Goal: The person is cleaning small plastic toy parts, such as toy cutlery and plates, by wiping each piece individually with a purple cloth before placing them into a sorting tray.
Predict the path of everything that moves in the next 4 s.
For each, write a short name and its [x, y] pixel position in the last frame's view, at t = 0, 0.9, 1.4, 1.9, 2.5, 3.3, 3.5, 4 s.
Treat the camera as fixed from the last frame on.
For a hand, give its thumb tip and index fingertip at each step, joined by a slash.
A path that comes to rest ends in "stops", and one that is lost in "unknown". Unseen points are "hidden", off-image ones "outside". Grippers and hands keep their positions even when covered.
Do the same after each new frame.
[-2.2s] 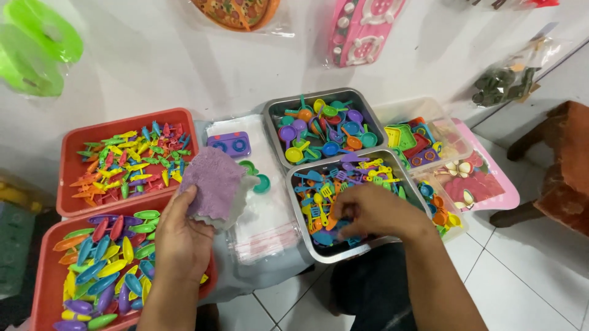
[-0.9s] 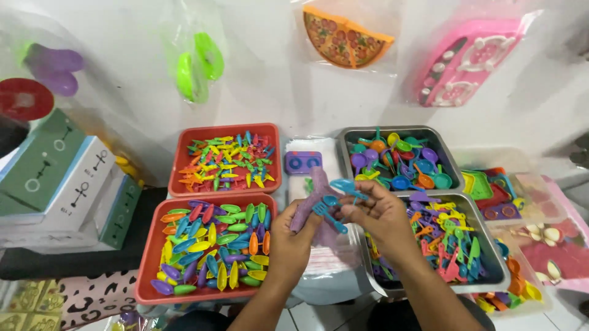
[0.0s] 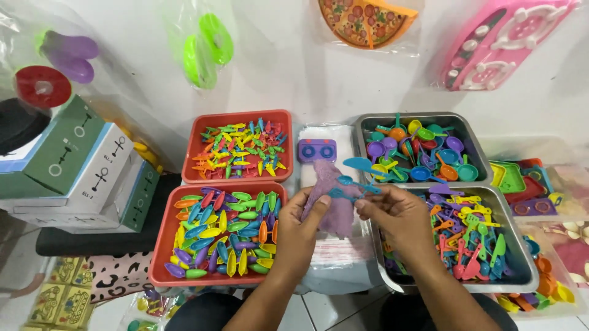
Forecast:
purple cloth: [332, 199] [339, 201] [341, 202] [339, 205] [339, 215] [346, 220] [349, 222] [350, 231]
blue toy cutlery set: [355, 180] [363, 188] [369, 186] [347, 181] [363, 192] [360, 197] stops
left hand: [324, 202]/[331, 193] [335, 211]/[336, 196] [328, 205]/[333, 197] [331, 212]/[334, 198] [339, 214]/[342, 200] [346, 225]/[353, 216] [344, 226]/[352, 221] [342, 227]/[349, 220]
right hand: [363, 207]/[364, 199] [358, 222]/[350, 205] [357, 222]/[352, 213] [356, 223]/[349, 212] [362, 217]/[359, 204] [373, 220]/[373, 217] [374, 222]/[372, 219] [372, 219]/[370, 214]

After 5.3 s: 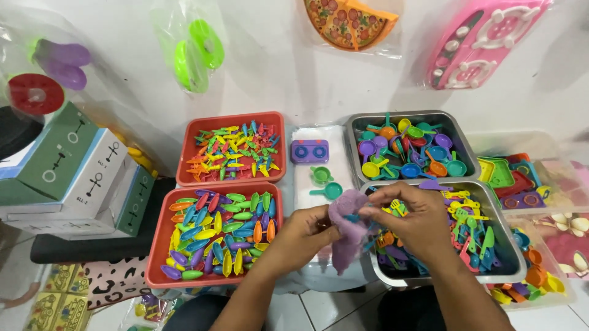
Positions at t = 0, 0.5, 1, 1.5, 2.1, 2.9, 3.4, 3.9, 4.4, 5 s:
purple cloth: [348, 228] [352, 237] [339, 230] [339, 209] [339, 212] [334, 215] [344, 227] [332, 224] [251, 179] [326, 206]
blue toy cutlery set: [359, 225] [359, 236] [359, 248] [363, 198] [371, 213] [372, 209] [371, 213] [353, 219] [327, 209] hidden
left hand: [342, 233]/[350, 223] [345, 234]/[351, 229] [337, 220]/[344, 218] [339, 214]/[337, 207] [330, 214]/[342, 204] [322, 202]/[335, 206] [342, 230]/[347, 220] [336, 218]/[329, 225] [201, 162]/[244, 152] [313, 203]/[312, 209]
right hand: [365, 214]/[373, 203] [350, 223]/[348, 211] [358, 218]/[348, 196] [356, 213]/[355, 201] [359, 224]/[355, 201] [363, 214]/[372, 198] [360, 222]/[363, 201] [354, 220]/[353, 196] [335, 209]/[333, 176] [333, 209]/[334, 185]

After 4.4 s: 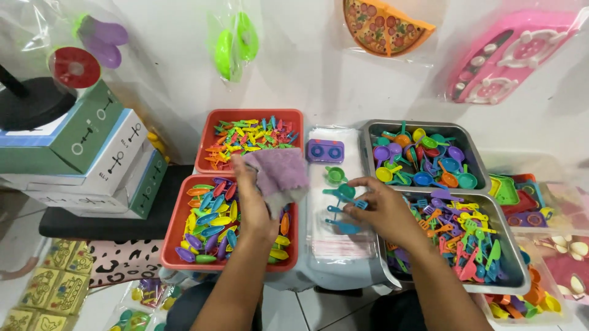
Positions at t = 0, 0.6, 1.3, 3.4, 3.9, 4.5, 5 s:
purple cloth: [279, 175] [347, 207] [337, 190] [359, 206] [330, 194] [340, 216] [374, 204]
blue toy cutlery set: [346, 211] hidden hidden hidden hidden [346, 188] [346, 188]
left hand: [237, 152]/[272, 148] [337, 203]/[336, 209] [331, 218]/[344, 192] [338, 209]/[344, 199] [319, 195]/[319, 188] [333, 220]/[341, 203] [248, 148]/[251, 134]
right hand: [353, 212]/[353, 180] [352, 212]/[354, 189] [348, 210]/[349, 204] [373, 219]/[372, 188] unknown

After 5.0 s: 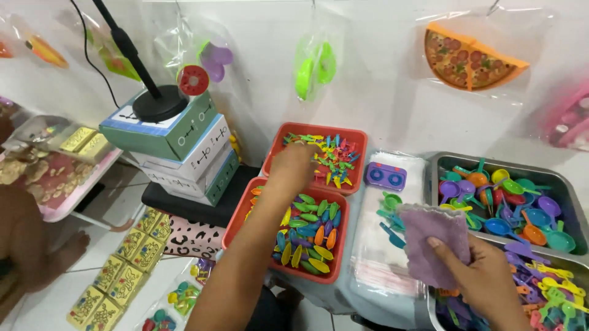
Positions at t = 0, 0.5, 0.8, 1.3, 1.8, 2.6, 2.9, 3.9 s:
purple cloth: [434, 244] [424, 250] [442, 242] [416, 245] [394, 231] [414, 248] [411, 256] [419, 253]
yellow toy piece: hidden hidden [385, 195] [386, 238] hidden hidden hidden [406, 241]
left hand: [312, 165]/[317, 153] [317, 142]/[317, 138] [385, 207]/[381, 185] [400, 250]/[407, 239] [389, 252]/[391, 225] [400, 259]/[399, 253] [393, 250]/[393, 247] [392, 246]/[393, 238]
right hand: [437, 248]/[440, 248] [427, 255]/[431, 260] [443, 244]/[451, 234] [446, 250]/[412, 232] [403, 251]/[405, 231] [415, 249]/[416, 242] [418, 249]/[409, 236] [439, 242]/[421, 240]

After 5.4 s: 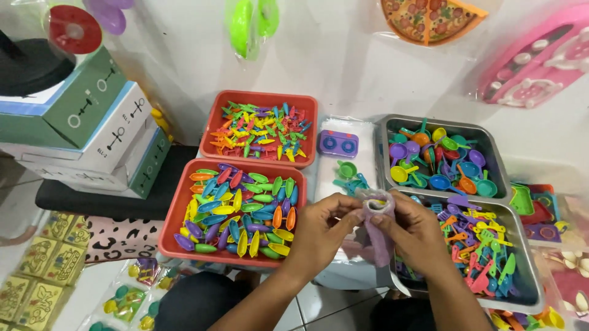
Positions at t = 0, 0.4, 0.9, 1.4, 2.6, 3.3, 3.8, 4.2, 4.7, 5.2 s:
purple cloth: [377, 225] [379, 222] [424, 194] [415, 202] [391, 206] [400, 216] [383, 217] [389, 231] [388, 226] [380, 219]
yellow toy piece: [376, 203] [369, 198] [361, 193] [340, 190] stops
green toy piece: hidden hidden hidden hidden [270, 177] [381, 215] [357, 211] [367, 224] [363, 222] hidden
left hand: [362, 217]/[365, 211] [358, 214]/[361, 211] [346, 200]/[348, 195] [335, 186]/[342, 172] [266, 185]/[265, 175] [375, 223]/[363, 204] [361, 221]/[356, 207] [365, 224]/[357, 209] [367, 221]/[342, 205] [359, 209]/[366, 200]
right hand: [376, 221]/[369, 202] [375, 214]/[375, 220] [511, 195]/[421, 164] [429, 195]/[416, 183] [403, 194]/[392, 189] [389, 220]/[383, 205] [374, 223]/[365, 208] [373, 233]/[375, 219] [377, 233]/[375, 210] [378, 236]/[374, 204]

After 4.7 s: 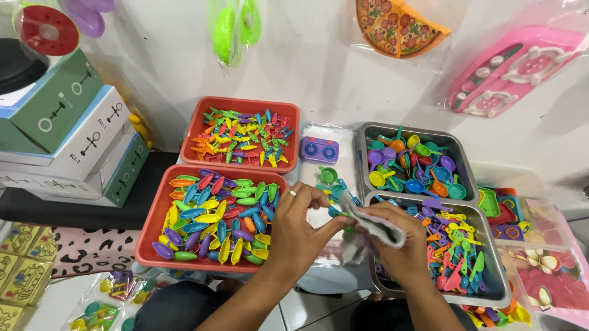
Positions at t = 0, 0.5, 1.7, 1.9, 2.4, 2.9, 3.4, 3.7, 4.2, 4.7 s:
purple cloth: [371, 228] [363, 221] [359, 235] [362, 237] [362, 234] [366, 232] [362, 235] [360, 224] [381, 207] [359, 219]
green toy piece: [347, 223] hidden hidden hidden hidden hidden hidden hidden [349, 203] [355, 198]
left hand: [351, 223]/[327, 207] [343, 212]/[349, 202] [336, 227]/[352, 212] [332, 233]/[358, 200] [333, 230]/[353, 195] [343, 233]/[356, 194] [342, 230]/[355, 196] [335, 228]/[348, 192] [340, 218]/[339, 199] [340, 223]/[346, 198]
right hand: [361, 235]/[359, 213] [362, 237]/[357, 206] [359, 227]/[359, 217] [360, 227]/[370, 228] [364, 221]/[368, 219] [369, 218]/[363, 210] [356, 228]/[363, 213] [368, 216]/[365, 211] [394, 204]/[390, 192] [357, 218]/[360, 206]

